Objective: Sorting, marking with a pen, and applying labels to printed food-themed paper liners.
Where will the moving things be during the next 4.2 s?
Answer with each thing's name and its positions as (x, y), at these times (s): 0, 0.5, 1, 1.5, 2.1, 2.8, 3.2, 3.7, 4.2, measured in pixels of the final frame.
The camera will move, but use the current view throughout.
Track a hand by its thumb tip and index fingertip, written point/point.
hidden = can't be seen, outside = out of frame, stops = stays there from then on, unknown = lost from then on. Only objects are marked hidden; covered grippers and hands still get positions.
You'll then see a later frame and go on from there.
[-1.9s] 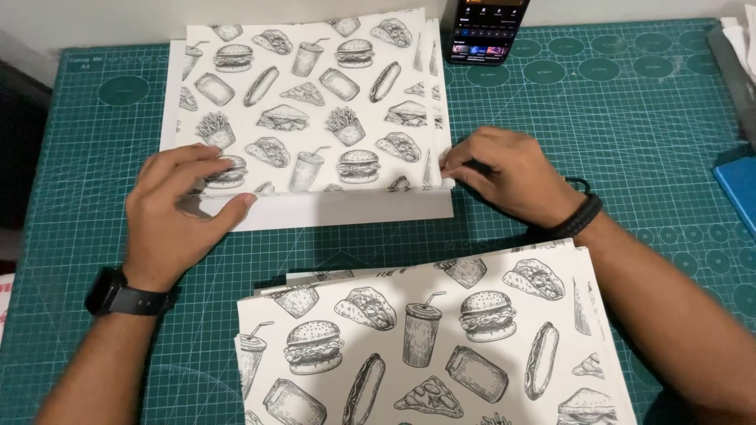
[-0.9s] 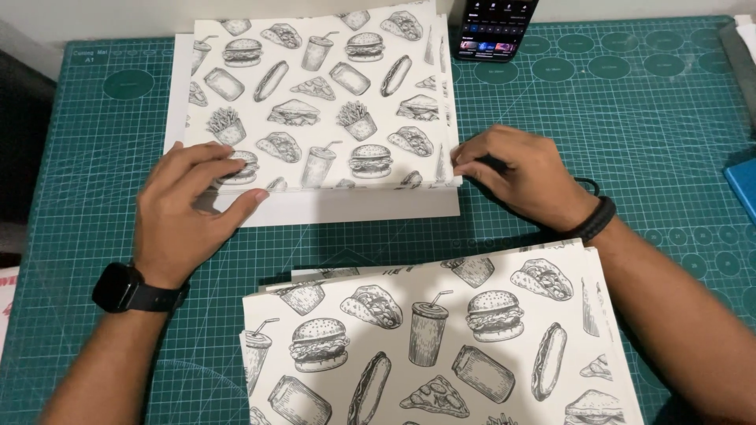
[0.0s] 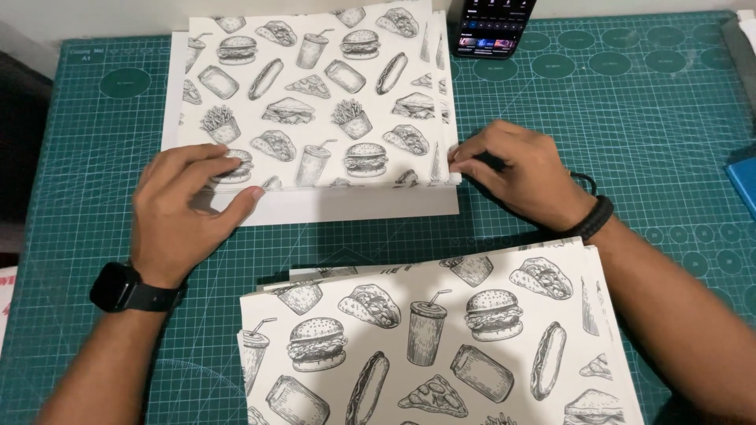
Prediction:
left hand: (259, 190)/(236, 165) (262, 192)/(238, 164) (262, 191)/(240, 171) (261, 190)/(243, 169) (264, 191)/(244, 169) (265, 193)/(242, 163) (267, 190)/(242, 166) (420, 184)/(406, 176) (435, 182)/(415, 171)
right hand: (451, 173)/(460, 161) (454, 170)/(464, 159) (452, 171)/(463, 159) (453, 175)/(462, 163) (450, 194)/(458, 169) (446, 191)/(457, 169) (449, 188)/(457, 169) (469, 144)/(473, 137) (472, 154)/(468, 142)

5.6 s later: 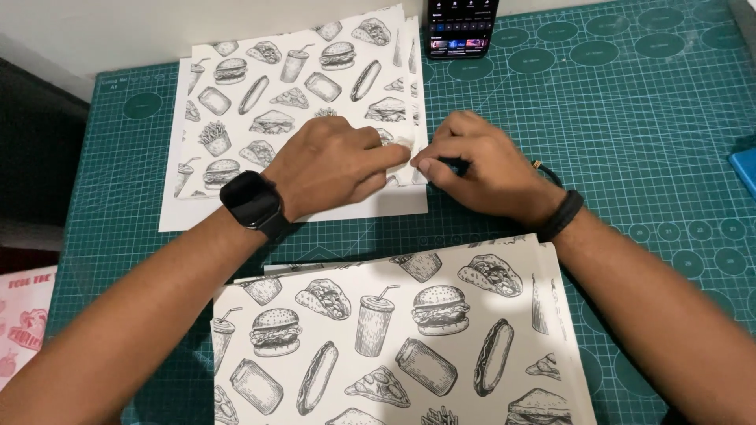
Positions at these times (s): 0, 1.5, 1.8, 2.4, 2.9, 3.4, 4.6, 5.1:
thin batch of food-print paper liners: (294, 111) (266, 72) (273, 69) (285, 113) (287, 113) (294, 110) (288, 109) (288, 109)
left hand: (383, 157)/(385, 162) (205, 52)/(218, 50) (221, 62)/(234, 63) (343, 151)/(363, 164) (388, 175)/(390, 176) (397, 171)/(404, 178) (212, 211)/(171, 142) (210, 203)/(168, 140)
right hand: (421, 160)/(421, 170) (404, 106)/(393, 78) (405, 104)/(393, 77) (404, 103)/(394, 89) (422, 92)/(411, 89) (427, 89)/(415, 87) (411, 106)/(401, 79) (413, 107)/(397, 88)

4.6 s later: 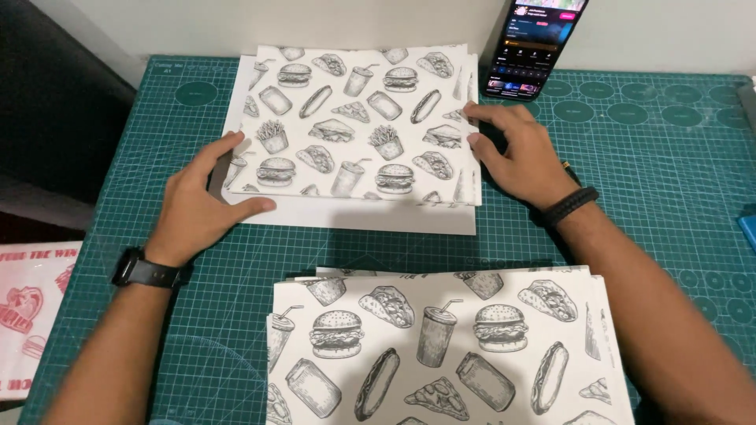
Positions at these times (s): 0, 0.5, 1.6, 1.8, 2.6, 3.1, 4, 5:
left hand: (268, 209)/(239, 136) (268, 201)/(236, 134) (286, 201)/(278, 165) (296, 197)/(294, 185) (296, 197)/(293, 185) (295, 193)/(289, 180) (296, 194)/(288, 194) (174, 148)/(187, 144)

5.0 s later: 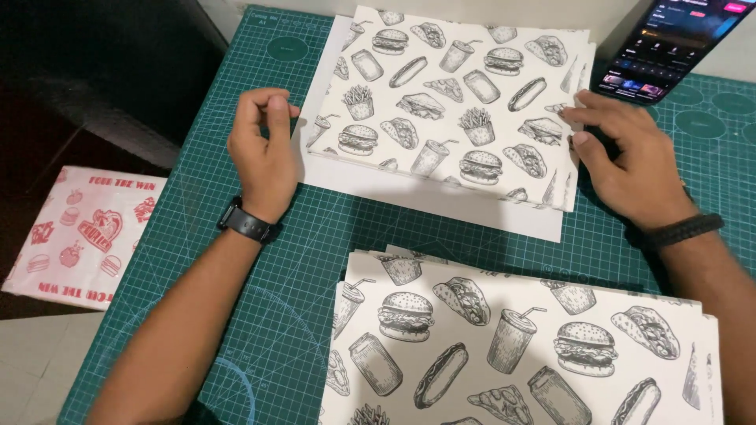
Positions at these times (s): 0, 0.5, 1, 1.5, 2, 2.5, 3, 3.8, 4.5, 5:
left hand: (276, 99)/(286, 97) (288, 101)/(294, 102) (661, 358)/(646, 335) (657, 345)/(640, 291) (620, 324)/(624, 364) (582, 328)/(619, 342) (577, 329)/(630, 352) (574, 327)/(634, 356) (614, 334)/(615, 357) (599, 327)/(621, 358)
right hand: (578, 136)/(568, 116) outside (708, 372)/(740, 328) (684, 365)/(715, 346) (709, 359)/(748, 331) (712, 405)/outside (688, 369)/(748, 367) outside (689, 346)/(738, 322) (696, 350)/(728, 323)

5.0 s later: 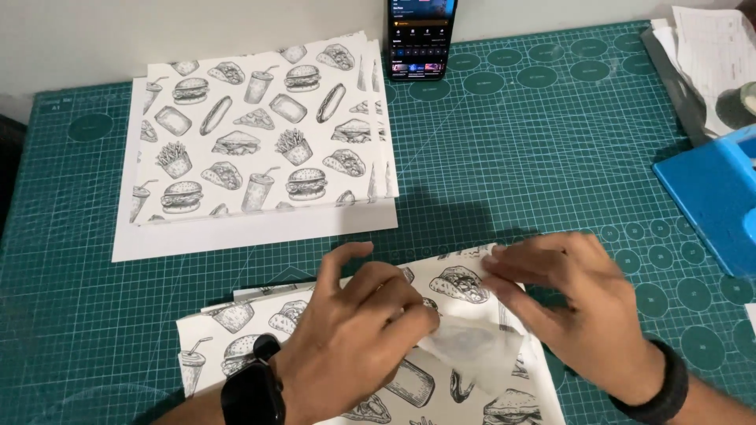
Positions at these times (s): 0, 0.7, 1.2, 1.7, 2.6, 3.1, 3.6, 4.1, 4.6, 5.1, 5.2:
left hand: (404, 301)/(422, 323) (397, 317)/(414, 331) (396, 318)/(422, 321) (414, 325)/(414, 324) (391, 307)/(422, 309) (381, 315)/(421, 306) (385, 315)/(426, 313) (380, 310)/(423, 310) (390, 313)/(420, 307) (379, 312)/(418, 314) (393, 306)/(420, 321)
right hand: (491, 288)/(498, 257) (489, 311)/(510, 287) (486, 309)/(507, 285) (493, 299)/(500, 277) (497, 288)/(508, 252) (496, 289)/(500, 253) (501, 290)/(504, 252) (499, 289)/(504, 259) (494, 287)/(511, 254) (507, 294)/(520, 266) (493, 290)/(505, 263)

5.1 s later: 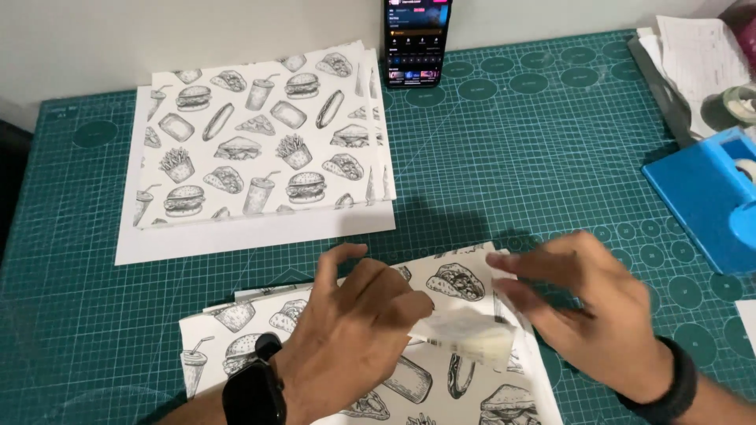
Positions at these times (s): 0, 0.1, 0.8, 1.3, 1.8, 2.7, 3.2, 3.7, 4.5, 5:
left hand: (377, 310)/(415, 311) (390, 303)/(416, 318) (410, 316)/(423, 307) (401, 302)/(418, 312) (394, 303)/(413, 317) (403, 310)/(425, 317) (403, 310)/(423, 314) (418, 315)/(421, 308) (398, 299)/(418, 303) (373, 308)/(417, 310)
right hand: (500, 291)/(513, 262) (487, 287)/(498, 260) (486, 295)/(501, 275) (492, 284)/(490, 264) (490, 285)/(491, 260) (512, 290)/(518, 274) (513, 312)/(525, 292) (499, 321)/(517, 296) (487, 281)/(491, 257) (490, 285)/(499, 255)

